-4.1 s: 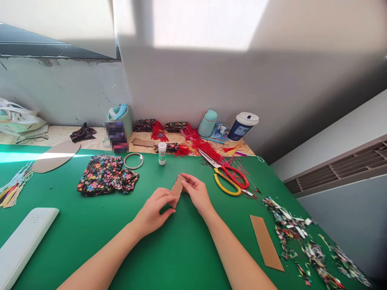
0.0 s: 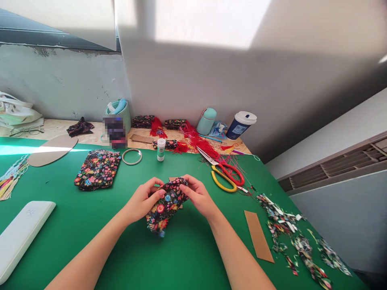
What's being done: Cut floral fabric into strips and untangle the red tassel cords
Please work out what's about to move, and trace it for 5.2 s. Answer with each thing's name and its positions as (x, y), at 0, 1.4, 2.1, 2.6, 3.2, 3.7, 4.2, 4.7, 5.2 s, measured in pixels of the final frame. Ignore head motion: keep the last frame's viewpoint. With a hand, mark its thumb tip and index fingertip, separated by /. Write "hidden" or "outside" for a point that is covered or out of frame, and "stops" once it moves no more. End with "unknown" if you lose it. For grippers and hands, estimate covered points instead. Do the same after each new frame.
small brown cardboard strip: (173, 180) (173, 180) (173, 180) (173, 180) (173, 180) (173, 180) (173, 181) (181, 178) (186, 175)
black floral fabric piece: (165, 206) (154, 202) (162, 213) (150, 203) (154, 215) (155, 217) (155, 220) (153, 220) (151, 219)
left hand: (165, 190)/(165, 189) (142, 172)/(139, 175) (165, 199)/(166, 199) (130, 168)/(130, 172) (124, 176)/(134, 168) (159, 191)/(158, 171) (154, 208)/(149, 179) (158, 201)/(162, 188) (164, 211)/(178, 192)
right hand: (179, 185)/(178, 186) (176, 185)/(171, 180) (167, 198)/(161, 183) (179, 224)/(167, 210) (182, 188)/(180, 187) (184, 190)/(172, 189) (187, 188)/(174, 181) (186, 187)/(186, 175) (187, 183)/(191, 172)

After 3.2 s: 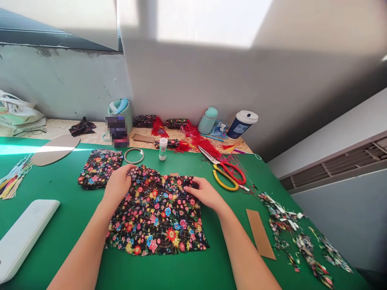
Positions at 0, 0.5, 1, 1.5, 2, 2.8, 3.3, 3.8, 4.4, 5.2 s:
small brown cardboard strip: (175, 175) (175, 175) (178, 180) (185, 176) (189, 174) (203, 164) (182, 176) (173, 179) (172, 176) (164, 169)
left hand: (127, 175)/(136, 167) (162, 190)/(160, 170) (156, 207)/(152, 178) (160, 200)/(164, 187) (166, 209)/(180, 191) (151, 180)/(152, 162) (171, 184)/(172, 181) (162, 178)/(162, 177) (161, 175)/(160, 176) (155, 171)/(153, 172)
right hand: (184, 187)/(183, 186) (187, 189)/(174, 188) (189, 187)/(176, 180) (188, 186)/(188, 174) (189, 182)/(193, 171) (196, 170)/(210, 159) (178, 187)/(192, 162) (189, 175)/(185, 171) (186, 174)/(184, 172) (184, 182)/(184, 186)

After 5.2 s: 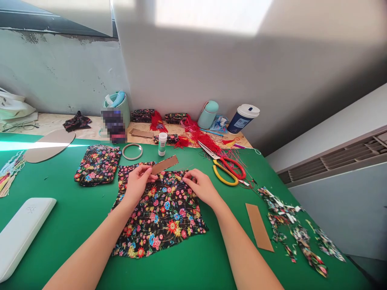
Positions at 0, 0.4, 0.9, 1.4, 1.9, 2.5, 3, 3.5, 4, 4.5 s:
small brown cardboard strip: (164, 165) (163, 166) (163, 167) (164, 166) (164, 167) (164, 167) (164, 168) (174, 172) stops
left hand: (154, 167)/(152, 168) (154, 168)/(152, 169) (155, 168)/(153, 169) (154, 168)/(152, 169) (155, 168)/(153, 169) (155, 168)/(153, 169) (155, 168)/(153, 170) (163, 178)/(165, 176) (163, 181)/(169, 179) (166, 187)/(168, 174)
right hand: (184, 178)/(184, 182) (187, 173)/(189, 178) (180, 178)/(179, 179) (187, 172)/(186, 176) (179, 176)/(180, 179) (214, 158)/(214, 161) (224, 158)/(229, 152) (183, 177)/(179, 171) (186, 178)/(185, 170) (186, 176)/(185, 169)

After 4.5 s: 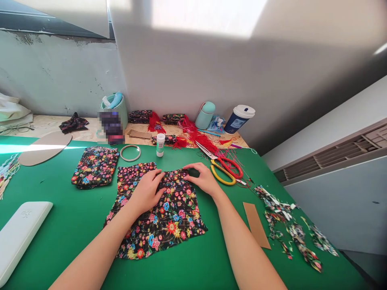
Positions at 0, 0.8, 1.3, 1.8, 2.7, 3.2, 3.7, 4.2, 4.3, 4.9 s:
left hand: (164, 188)/(166, 175) (163, 188)/(168, 178) (163, 186)/(168, 177) (160, 185)/(167, 175) (159, 185)/(164, 173) (188, 224)/(193, 198) (183, 218)/(188, 194) (182, 213)/(183, 186) stops
right hand: (184, 177)/(183, 169) (187, 177)/(182, 171) (188, 177)/(184, 171) (188, 177)/(184, 172) (185, 176)/(185, 175) (186, 179)/(186, 177) (188, 183)/(187, 180) (189, 184)/(187, 173) (190, 185)/(187, 172) (194, 183)/(192, 172)

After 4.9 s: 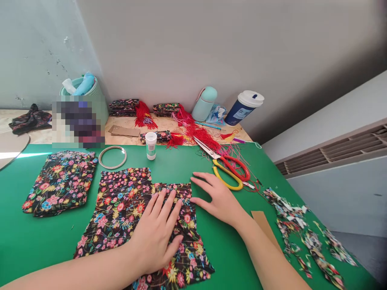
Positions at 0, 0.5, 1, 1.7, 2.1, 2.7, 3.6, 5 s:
scissors with red and yellow handles: (220, 161) (219, 161) (251, 155) (277, 190) (263, 203) (246, 199) (247, 199) (244, 199)
left hand: (181, 237)/(183, 203) (184, 243)/(185, 207) (191, 246)/(186, 207) (202, 258)/(193, 207) (203, 264)/(195, 208) stops
right hand: (195, 194)/(192, 179) (227, 174)/(228, 164) (243, 152)/(254, 166) (291, 211)/(295, 210) (281, 218)/(284, 209) (256, 217)/(254, 212) (260, 215)/(252, 212) (254, 213)/(254, 211)

